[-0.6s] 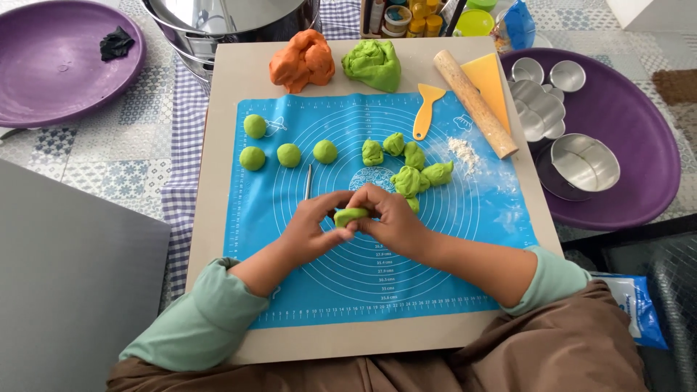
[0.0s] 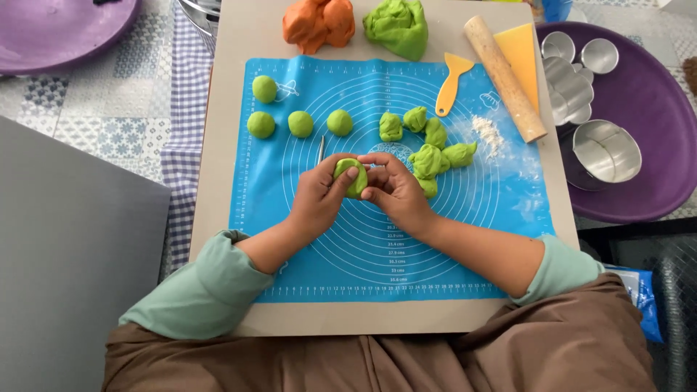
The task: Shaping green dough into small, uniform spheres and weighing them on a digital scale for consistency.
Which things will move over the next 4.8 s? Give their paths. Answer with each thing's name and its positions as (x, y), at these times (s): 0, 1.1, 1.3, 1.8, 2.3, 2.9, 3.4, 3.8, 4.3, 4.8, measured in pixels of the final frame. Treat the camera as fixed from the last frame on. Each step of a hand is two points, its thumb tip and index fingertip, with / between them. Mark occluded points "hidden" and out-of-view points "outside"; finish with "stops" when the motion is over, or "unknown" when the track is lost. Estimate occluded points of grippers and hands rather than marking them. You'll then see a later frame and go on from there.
small green dough piece: (351, 177) (358, 173) (359, 173) (362, 176) (353, 183) (356, 192) (345, 185) (330, 176) (337, 185) (338, 191)
left hand: (352, 165)/(363, 155) (354, 169)/(355, 159) (354, 171)/(349, 166) (377, 201)/(366, 150) (351, 178)/(368, 160) (375, 207)/(373, 172) (341, 177)/(362, 170) (345, 168)/(350, 164) (341, 170)/(352, 180) (331, 157)/(354, 146)
right hand: (361, 192)/(359, 156) (357, 193)/(358, 146) (360, 190)/(359, 150) (376, 183)/(358, 158) (357, 197)/(354, 154) (364, 195)/(359, 175) (379, 182)/(357, 152) (377, 178)/(353, 157) stops

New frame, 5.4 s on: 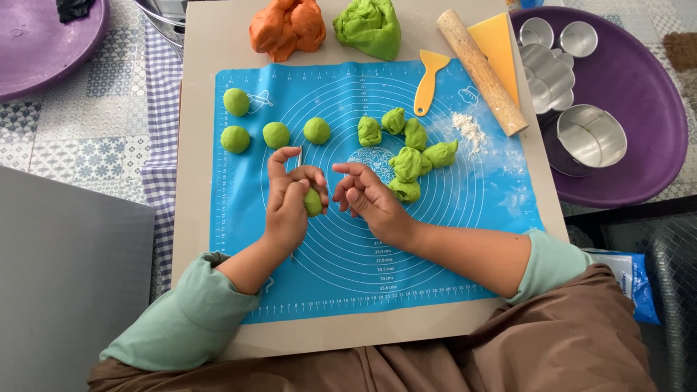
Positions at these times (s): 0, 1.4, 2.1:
small green dough piece: (311, 201) (307, 186) hidden
thin metal sculpting tool: (298, 160) (343, 167) (347, 170)
left hand: (305, 184)/(296, 151) (300, 169)/(308, 153) (301, 150)/(328, 142)
right hand: (348, 193)/(335, 177) (351, 190)/(346, 184) (315, 237)/(322, 219)

